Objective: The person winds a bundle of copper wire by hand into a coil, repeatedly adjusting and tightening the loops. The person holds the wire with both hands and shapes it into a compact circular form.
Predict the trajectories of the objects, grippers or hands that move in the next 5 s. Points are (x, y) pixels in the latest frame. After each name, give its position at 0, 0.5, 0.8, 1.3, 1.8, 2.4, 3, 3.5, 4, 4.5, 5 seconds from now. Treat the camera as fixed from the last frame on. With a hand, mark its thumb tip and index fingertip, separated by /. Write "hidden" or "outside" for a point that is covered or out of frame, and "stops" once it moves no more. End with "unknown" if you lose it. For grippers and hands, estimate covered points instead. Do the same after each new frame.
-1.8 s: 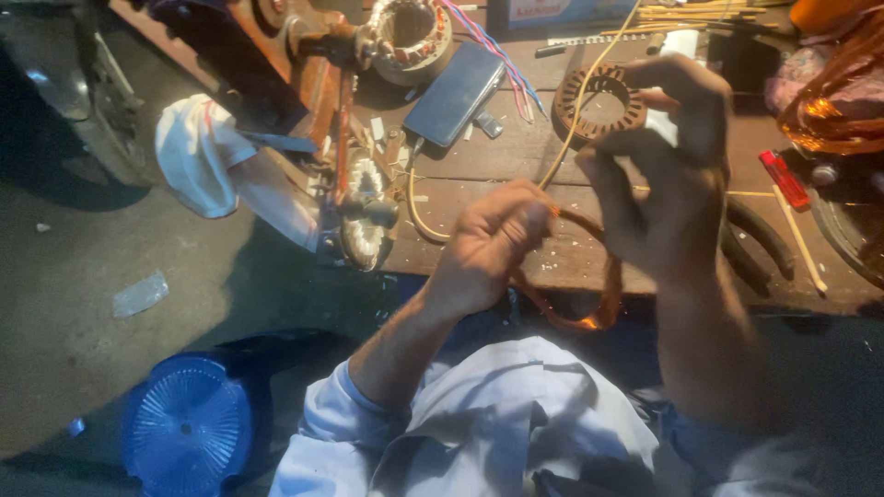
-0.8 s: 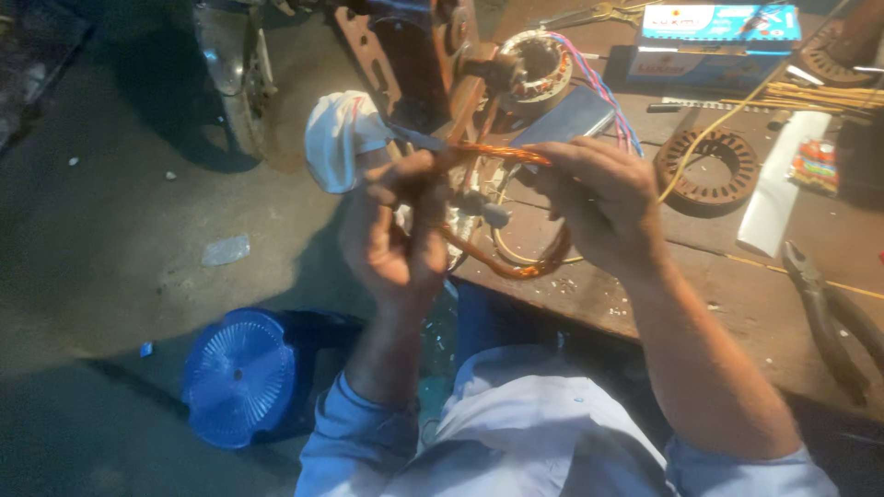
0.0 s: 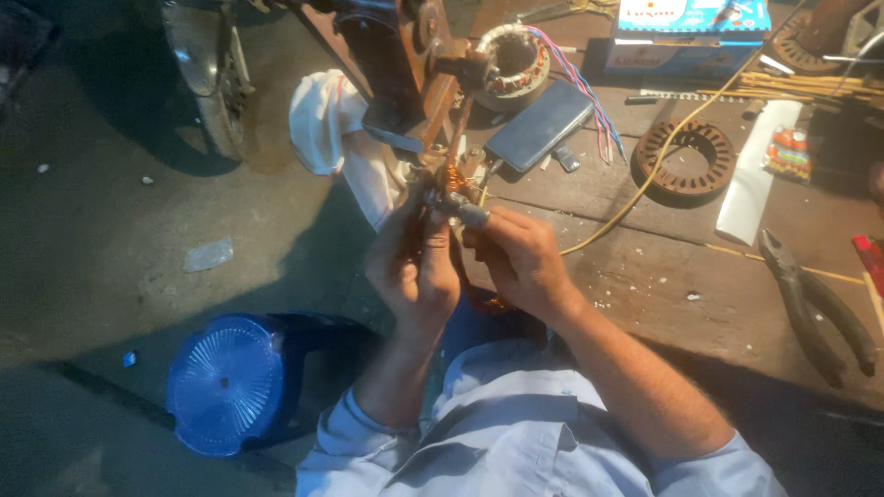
small copper wire coil: (472, 237) (465, 218) stops
long copper wire coil: hidden hidden hidden hidden hidden outside outside (652, 229) (610, 253) (639, 249) (629, 252)
left hand: (435, 217)/(421, 185) (421, 305)/(336, 272) (560, 361)/(535, 298) (602, 248)/(599, 203) (613, 330)/(619, 316) (612, 330)/(618, 320) (592, 309)/(598, 300) (587, 279)/(602, 259) (624, 281)/(634, 256) (622, 276)/(639, 259) (601, 247)/(610, 254)
right hand: (478, 236)/(459, 214) (697, 300)/(806, 213) (772, 357)/(756, 311) (801, 359)/(811, 305) outside outside outside (672, 280)/(673, 269) (626, 308)/(634, 290) (633, 328)/(621, 312) (616, 306)/(616, 300)

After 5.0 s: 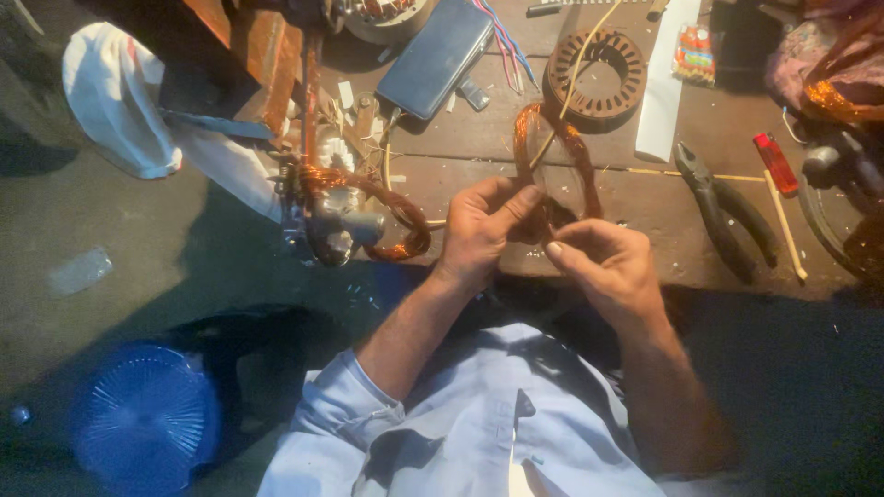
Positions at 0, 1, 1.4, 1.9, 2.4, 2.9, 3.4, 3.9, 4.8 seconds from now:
long copper wire coil: (558, 191) (583, 208) (577, 212) (565, 213) (548, 187) (547, 180) (545, 184) (559, 137) (536, 179)
left hand: (530, 192)/(540, 196) (530, 163)/(542, 144) (505, 143)/(524, 158) (518, 140)/(543, 154) (530, 177)/(541, 166) (519, 178)/(522, 164) (524, 185)/(529, 173) (574, 144)/(568, 124) (515, 196)/(526, 168)
right hand: (554, 249)/(553, 242) (577, 278)/(576, 251) (580, 302)/(580, 259) (554, 153)/(549, 121) (579, 125)/(594, 88) (540, 207)/(533, 211) (548, 208)/(550, 215) (549, 163)/(546, 175) (557, 198)/(553, 195)

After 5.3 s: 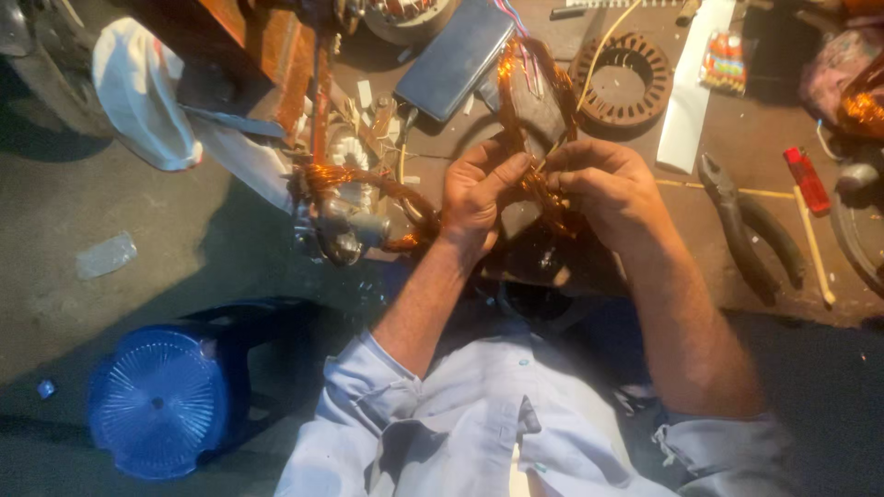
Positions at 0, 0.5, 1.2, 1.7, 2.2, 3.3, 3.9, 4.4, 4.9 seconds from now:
long copper wire coil: (540, 138) (537, 51) (572, 13) (557, 5) (576, 32) (570, 26) (578, 29) (583, 25) (581, 21)
left hand: (521, 158)/(525, 143) (523, 55)/(526, 42) outside outside outside outside (552, 6)/outside (554, 3)/outside (551, 2)/outside
right hand: (566, 178)/(554, 162) (566, 83)/(543, 63) outside outside outside (616, 16)/(591, 1) (608, 13)/(589, 14) (634, 16)/(610, 3) (651, 11)/(636, 6)

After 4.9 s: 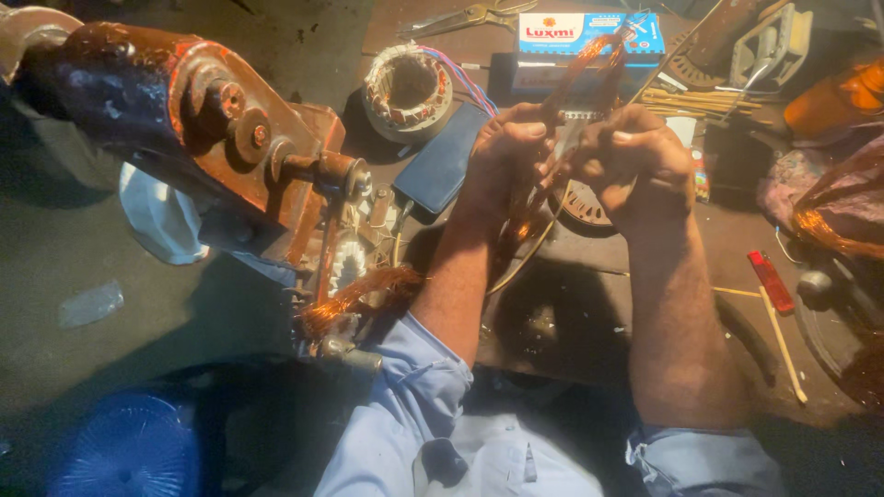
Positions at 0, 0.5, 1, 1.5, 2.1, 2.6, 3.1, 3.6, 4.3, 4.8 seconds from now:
long copper wire coil: (564, 137) (580, 146) (576, 145) (573, 149) (571, 154) (574, 154) (563, 141) (568, 146) (566, 136) (570, 142)
left hand: (537, 120)/(556, 108) (562, 146)/(581, 130) (560, 138)/(575, 121) (558, 134)/(576, 120) (560, 137)/(580, 124) (572, 142)/(584, 132) (555, 123)/(564, 116) (569, 140)/(580, 120) (566, 130)/(573, 109) (575, 142)/(584, 118)
right hand: (623, 134)/(611, 129) (618, 132)/(608, 126) (602, 139)/(597, 142) (618, 125)/(603, 120) (644, 132)/(631, 135) (624, 112)/(610, 113) (659, 104)/(638, 112) (633, 104)/(612, 103) (647, 114)/(631, 117) (643, 100)/(613, 95)

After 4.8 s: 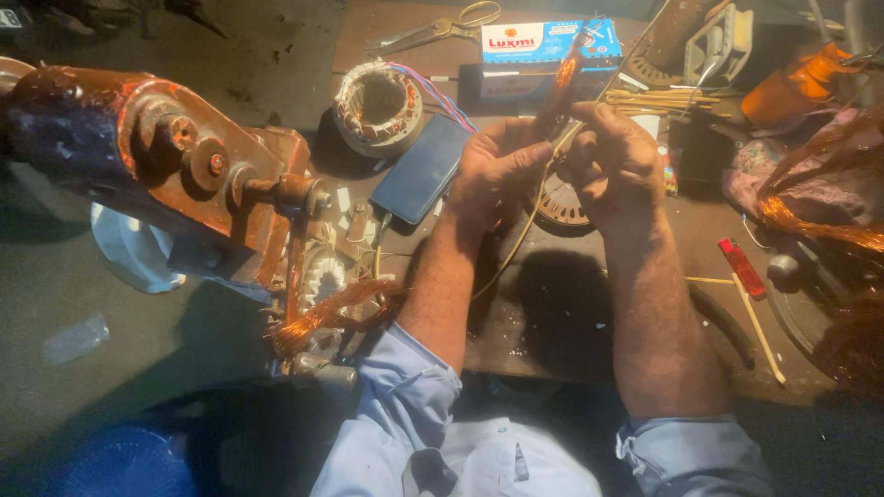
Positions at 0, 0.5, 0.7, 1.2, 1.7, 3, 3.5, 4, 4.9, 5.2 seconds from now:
long copper wire coil: (540, 146) (545, 149) (546, 149) (535, 141) (526, 140) (517, 147) (533, 143) (566, 148) (521, 138) (527, 158)
left hand: (544, 146)/(551, 122) (554, 156)/(562, 129) (554, 155)/(564, 133) (536, 139)/(542, 124) (532, 129)/(531, 110) (510, 103)/(522, 105) (529, 117)/(548, 118) (523, 100)/(541, 100) (486, 103)/(512, 93) (527, 182)/(530, 150)
right hand: (606, 101)/(577, 99) (614, 100)/(594, 103) (616, 99)/(596, 102) (610, 97)/(593, 109) (621, 99)/(600, 98) (570, 139)/(557, 122) (554, 136)/(547, 125) (615, 100)/(605, 105) (619, 94)/(607, 106) (630, 89)/(609, 98)

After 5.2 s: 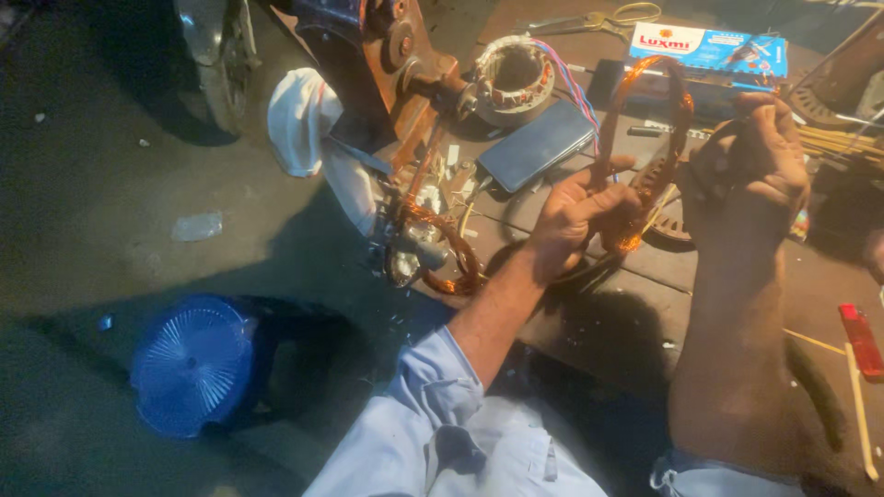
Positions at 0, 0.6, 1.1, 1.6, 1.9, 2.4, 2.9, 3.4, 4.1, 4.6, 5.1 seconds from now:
long copper wire coil: (638, 155) (600, 133) (586, 161) (579, 170) (585, 177) (582, 194) (589, 206) (590, 219) (596, 231) stops
left hand: (629, 176)/(643, 149) (574, 183)/(587, 153) (564, 195)/(577, 174) (570, 197)/(577, 172) (567, 203)/(581, 186) (566, 212)/(585, 192) (570, 217)/(585, 199) (568, 224)/(591, 212) (565, 229)/(586, 218) (574, 238)/(592, 233) (573, 239)/(588, 235)
right hand: (775, 110)/(747, 114) (740, 135)/(713, 122) (706, 132)/(682, 114) (649, 142)/(626, 145) (705, 116)/(672, 131) (625, 202)/(609, 188) (606, 217)/(598, 214) (629, 228)/(612, 224) (716, 244)/(702, 262) (625, 222)/(609, 213) (613, 223)/(606, 224)

